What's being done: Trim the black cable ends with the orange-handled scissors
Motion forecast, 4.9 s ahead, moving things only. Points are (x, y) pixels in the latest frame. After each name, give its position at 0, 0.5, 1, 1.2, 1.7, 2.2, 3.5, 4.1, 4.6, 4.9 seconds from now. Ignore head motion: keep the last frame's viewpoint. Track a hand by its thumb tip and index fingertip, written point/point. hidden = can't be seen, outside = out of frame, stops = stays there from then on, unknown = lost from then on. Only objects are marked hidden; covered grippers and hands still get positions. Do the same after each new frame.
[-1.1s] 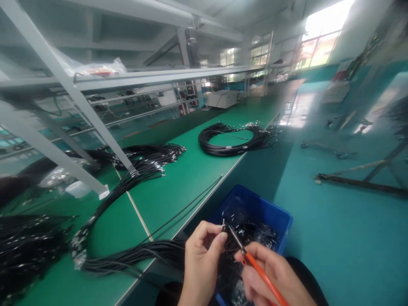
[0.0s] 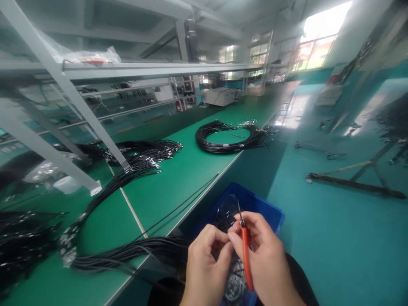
orange-handled scissors: (245, 242) (252, 242) (250, 239) (251, 241) (250, 262) (244, 262) (265, 236) (256, 236) (254, 239) (254, 244)
single black cable: (229, 238) (229, 241) (228, 241) (227, 242) (214, 235) (216, 240) (235, 236) (228, 236) stops
left hand: (232, 240)/(232, 252) (232, 244)/(224, 251) (232, 244)/(225, 252) (233, 245)/(225, 252) (213, 241)/(212, 247) (215, 244)/(214, 250) (227, 240)/(232, 247) (226, 237)/(228, 249) stops
right hand: (229, 232)/(236, 219) (229, 233)/(237, 223) (229, 232)/(237, 221) (229, 233)/(237, 222) (239, 279)/(229, 263) (233, 273)/(226, 268) (244, 228)/(245, 217) (236, 235)/(239, 218) (231, 232)/(241, 219) (233, 235)/(243, 220)

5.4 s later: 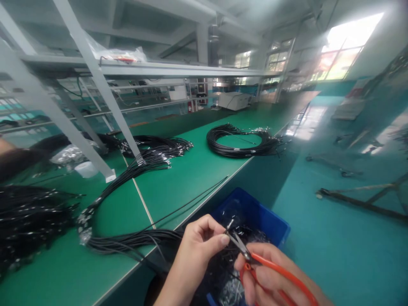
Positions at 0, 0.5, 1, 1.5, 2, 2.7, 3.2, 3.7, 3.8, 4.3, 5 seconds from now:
orange-handled scissors: (258, 263) (257, 256) (271, 249) (304, 235) (296, 248) (291, 249) (274, 251) (272, 248) (271, 247) (271, 245) (270, 257)
single black cable: (193, 200) (193, 200) (193, 200) (239, 183) (273, 243) (271, 257) (255, 245) (245, 240) (244, 237) (246, 246) (246, 245)
left hand: (231, 235)/(221, 240) (233, 236)/(224, 241) (223, 217)/(223, 219) (238, 190)/(237, 182) (266, 250)/(263, 257) (264, 260)/(261, 266) (250, 240)/(249, 249) (237, 235)/(238, 235) (234, 237)/(240, 231) (245, 251)/(244, 258) (243, 249)/(237, 256)
right hand: (257, 270)/(241, 262) (252, 256)/(239, 257) (255, 254)/(249, 247) (286, 224)/(282, 216) (277, 242)/(278, 227) (272, 240)/(272, 228) (254, 242)/(257, 231) (257, 239)/(258, 228) (256, 236)/(256, 226) (250, 233)/(253, 224) (250, 241)/(257, 226)

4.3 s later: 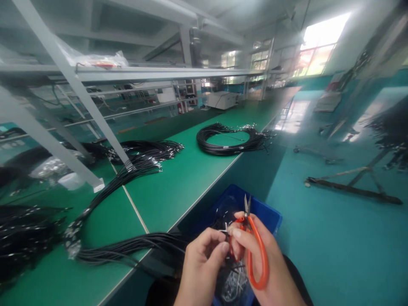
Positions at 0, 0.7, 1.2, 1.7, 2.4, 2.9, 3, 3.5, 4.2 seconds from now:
orange-handled scissors: (252, 234) (253, 245) (241, 249) (239, 257) (244, 255) (241, 251) (241, 256) (255, 236) (255, 237)
single black cable: (227, 237) (228, 236) (227, 235) (217, 222) (221, 222) (225, 225) (224, 223) (234, 229) (230, 232)
left hand: (231, 242)/(231, 250) (229, 240)/(225, 249) (228, 242)/(226, 246) (220, 230)/(218, 231) (224, 229)/(223, 230) (225, 231)/(227, 236) (225, 230)/(227, 235) (233, 236)/(237, 243) (232, 242)/(229, 249)
right hand: (234, 225)/(238, 216) (235, 233)/(241, 218) (237, 239)/(233, 230) (220, 264)/(221, 258) (224, 259)/(227, 257) (223, 256)/(227, 257) (226, 270)/(230, 264) (234, 226)/(241, 218) (235, 230)/(237, 219)

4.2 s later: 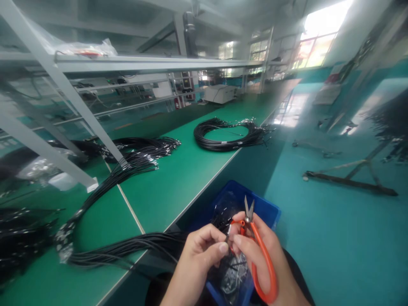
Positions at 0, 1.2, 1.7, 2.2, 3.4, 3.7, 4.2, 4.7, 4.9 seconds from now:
orange-handled scissors: (255, 239) (244, 256) (251, 250) (259, 243) (246, 250) (243, 252) (245, 261) (251, 249) (262, 227)
single black cable: (228, 238) (217, 236) (222, 232) (225, 232) (215, 234) (215, 235) (216, 235) (214, 231) (227, 234)
left hand: (230, 244)/(227, 252) (215, 240)/(215, 247) (226, 239)/(219, 245) (225, 237)/(221, 247) (219, 244)/(211, 246) (221, 241)/(214, 244) (219, 240)/(212, 244) (221, 236)/(212, 241) (229, 242)/(221, 244)
right hand: (233, 232)/(236, 219) (237, 264)/(227, 264) unknown

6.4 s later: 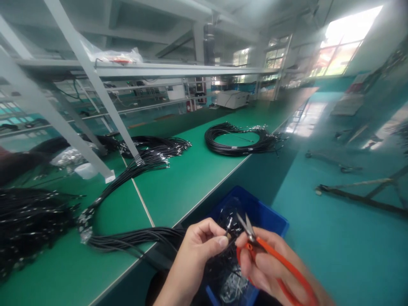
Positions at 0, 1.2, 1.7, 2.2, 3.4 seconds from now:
orange-handled scissors: (263, 250) (280, 258) (303, 247) (318, 254) hidden
single black cable: (228, 235) (224, 218) hidden hidden hidden
taped bundle of black cables: (86, 226) (86, 226) (85, 226) (114, 209) hidden
left hand: (230, 239)/(224, 244) (230, 226)/(233, 229) (111, 217)/(96, 232) (134, 200)/(125, 203) unknown
right hand: (252, 257)/(241, 243) (278, 262)/(257, 253) (291, 235)/(281, 224) (302, 237)/(289, 225) unknown

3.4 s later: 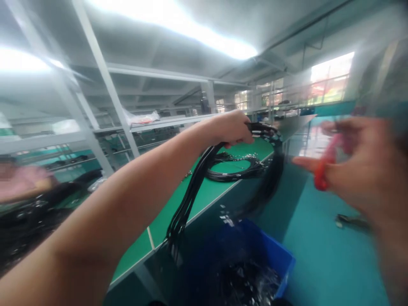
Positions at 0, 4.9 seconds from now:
taped bundle of black cables: (265, 132) (64, 144)
left hand: (253, 142)/(249, 139) (66, 173)/(63, 175)

